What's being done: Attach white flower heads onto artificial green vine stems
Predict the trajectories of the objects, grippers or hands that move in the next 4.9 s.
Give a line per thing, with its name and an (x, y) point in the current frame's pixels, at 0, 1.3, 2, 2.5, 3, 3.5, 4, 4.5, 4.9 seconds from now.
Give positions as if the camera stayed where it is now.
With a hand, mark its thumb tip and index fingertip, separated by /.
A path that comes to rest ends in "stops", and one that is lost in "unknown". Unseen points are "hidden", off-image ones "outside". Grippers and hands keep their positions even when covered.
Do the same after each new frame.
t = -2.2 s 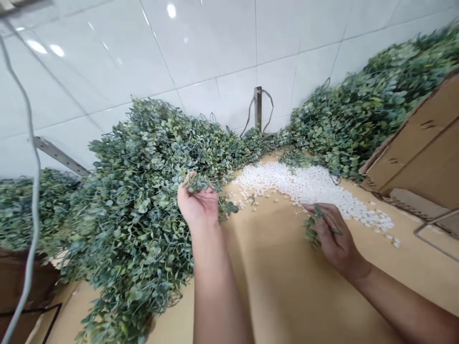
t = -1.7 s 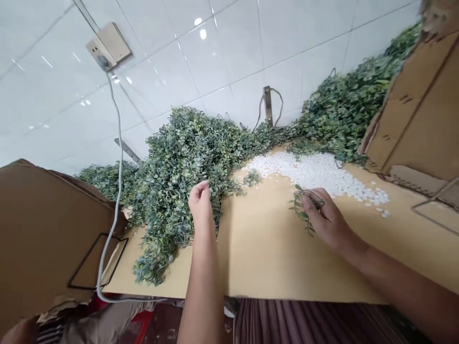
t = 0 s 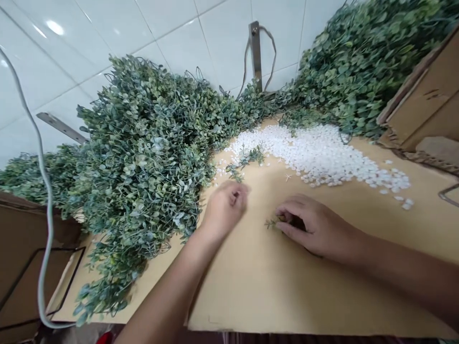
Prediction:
green artificial leaf sprig: (285, 223) (294, 229) (295, 230) (293, 230) (293, 231) (290, 231) (292, 235) (301, 226) (353, 225)
small white flower head: hidden (266, 212) (272, 212) (272, 212) (274, 214) (274, 207) (281, 215) (287, 232) (340, 226)
left hand: (243, 196)/(248, 197) (271, 213)/(266, 213) (280, 214)/(275, 213) (279, 214)/(274, 213) (280, 216)/(275, 215) (274, 208)/(267, 204) (282, 213)/(272, 213) (296, 208)/(284, 208) (307, 187)/(305, 188)
right hand: (279, 222)/(280, 224) (276, 219)/(274, 225) (281, 221)/(286, 227) (282, 221)/(290, 227) (283, 221)/(290, 228) (281, 212)/(281, 218) (292, 222)/(289, 223) (283, 217)/(276, 209) (334, 202)/(337, 220)

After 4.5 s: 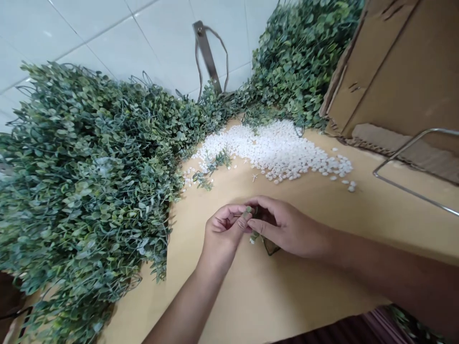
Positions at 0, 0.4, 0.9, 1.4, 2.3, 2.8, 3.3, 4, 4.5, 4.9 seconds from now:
green artificial leaf sprig: (264, 229) (310, 217) (306, 211) (305, 210) (301, 217) (304, 213) stops
small white flower head: (252, 239) (300, 220) (293, 215) (292, 217) (291, 224) (293, 223) stops
left hand: (256, 213)/(248, 213) (269, 185)/(268, 186) (262, 170)/(266, 167) (266, 173)/(272, 172) (284, 199)/(280, 195) (285, 200)/(278, 197) (287, 203)/(281, 198) (294, 204)/(285, 200) stops
right hand: (247, 223)/(241, 215) (292, 198)/(297, 214) (292, 194)/(302, 210) (290, 196)/(301, 210) (285, 202)/(294, 217) (288, 204)/(304, 219) (289, 204)/(299, 220) (293, 207)/(303, 220) (294, 207)/(306, 219) (293, 206)/(300, 220)

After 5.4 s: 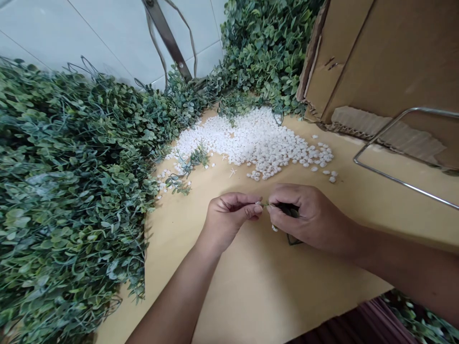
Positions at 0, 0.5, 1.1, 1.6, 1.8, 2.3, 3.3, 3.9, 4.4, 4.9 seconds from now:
green artificial leaf sprig: (285, 214) (286, 214) (286, 212) (284, 211) (285, 211) (285, 204) (275, 195) (250, 185) (257, 185) (281, 183)
small white flower head: (275, 228) (274, 228) (274, 227) (271, 223) (271, 223) (277, 207) hidden hidden hidden hidden
small white flower head: (258, 204) (259, 204) (261, 203) (261, 201) (262, 200) (269, 179) hidden hidden hidden hidden
left hand: (271, 209)/(261, 202) (272, 210)/(263, 204) (267, 204)/(263, 202) (268, 202)/(265, 202) (268, 200)/(265, 201) (278, 201)/(271, 189) (278, 201)/(260, 202) (256, 192)/(244, 196) (266, 198)/(253, 196) (261, 202)/(257, 199)
right hand: (272, 209)/(287, 224) (271, 208)/(280, 224) (270, 207)/(277, 222) (269, 204)/(271, 218) (268, 204)/(272, 219) (270, 185)/(267, 194) (275, 190)/(277, 194) (281, 178)/(290, 197) (273, 194)/(274, 188) (292, 173)/(308, 188)

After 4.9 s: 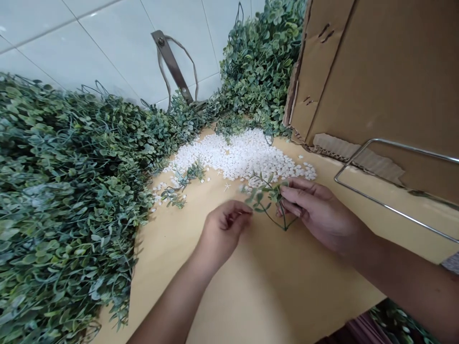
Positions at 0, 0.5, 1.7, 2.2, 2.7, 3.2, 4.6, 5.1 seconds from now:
green artificial leaf sprig: (268, 199) (265, 211) (254, 212) (253, 212) (255, 213) (257, 211) (261, 209) hidden
small white flower head: hidden hidden (248, 216) (247, 216) (246, 214) (247, 215) (260, 208) hidden
left hand: (252, 216)/(248, 213) (233, 196)/(246, 192) (252, 218)/(251, 215) (250, 216)/(244, 218) (252, 215)/(252, 208) (254, 217)/(251, 213) (242, 207)/(243, 201) (172, 187)/(176, 178)
right hand: (278, 190)/(292, 204) (264, 212)/(268, 213) (256, 217)/(261, 232) (256, 218)/(257, 231) (255, 222)/(258, 235) (259, 216)/(258, 229) (265, 213)/(268, 225) unknown

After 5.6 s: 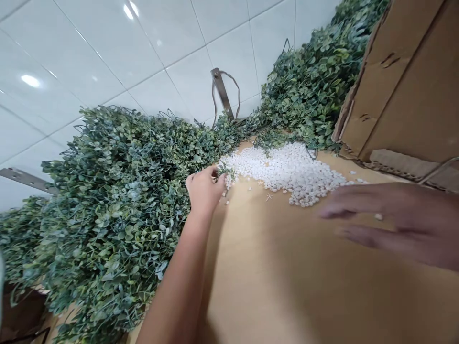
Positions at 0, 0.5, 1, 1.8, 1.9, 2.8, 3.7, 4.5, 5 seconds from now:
green artificial leaf sprig with looped stem: (221, 174) (279, 208) (283, 213) (282, 204) (279, 206) (282, 200) (364, 184) (308, 262) (300, 268)
small white flower head: hidden hidden hidden (266, 274) (266, 274) (266, 274) (266, 274) (261, 227) (260, 229)
left hand: (225, 175)/(221, 175) (281, 216)/(273, 206) (292, 207)/(270, 210) (262, 192)/(255, 199) (261, 195)/(251, 201) (281, 207)/(272, 206) (235, 247)/(236, 233) (267, 228)/(262, 223) (264, 229)/(264, 226)
right hand: (322, 228)/(312, 208) (272, 198)/(268, 194) (287, 180)/(288, 192) (306, 158)/(311, 177) (303, 160)/(309, 176) (287, 181)/(296, 187) (327, 153)/(317, 165) (270, 233)/(282, 242) (270, 235)/(281, 251)

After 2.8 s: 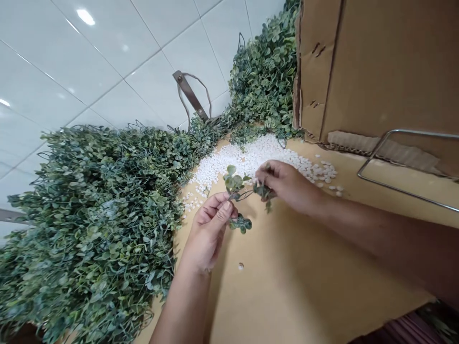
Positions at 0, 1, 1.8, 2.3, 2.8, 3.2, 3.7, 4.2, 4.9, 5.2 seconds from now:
green artificial leaf sprig with looped stem: (244, 196) (304, 174) (261, 247) (253, 252) (255, 255) (256, 254) (256, 252) stops
small white flower head: (241, 266) (241, 266) (235, 223) (232, 226) (235, 227) (236, 225) stops
left hand: (237, 205)/(234, 204) (211, 247)/(211, 234) (240, 223)/(237, 219) (236, 225)/(237, 222) (239, 226)/(238, 226) (240, 225)/(237, 227) (239, 223)/(236, 225) (241, 225)/(238, 226) (242, 225)/(238, 226) (243, 225)/(240, 220)
right hand: (254, 176)/(260, 180) (279, 145)/(269, 159) (239, 229)/(253, 234) (243, 229)/(254, 243) (245, 234)/(253, 246) (246, 231)/(252, 243) (246, 229)/(252, 240) (246, 227)/(259, 238) (246, 226)/(259, 236) (246, 227)/(254, 238)

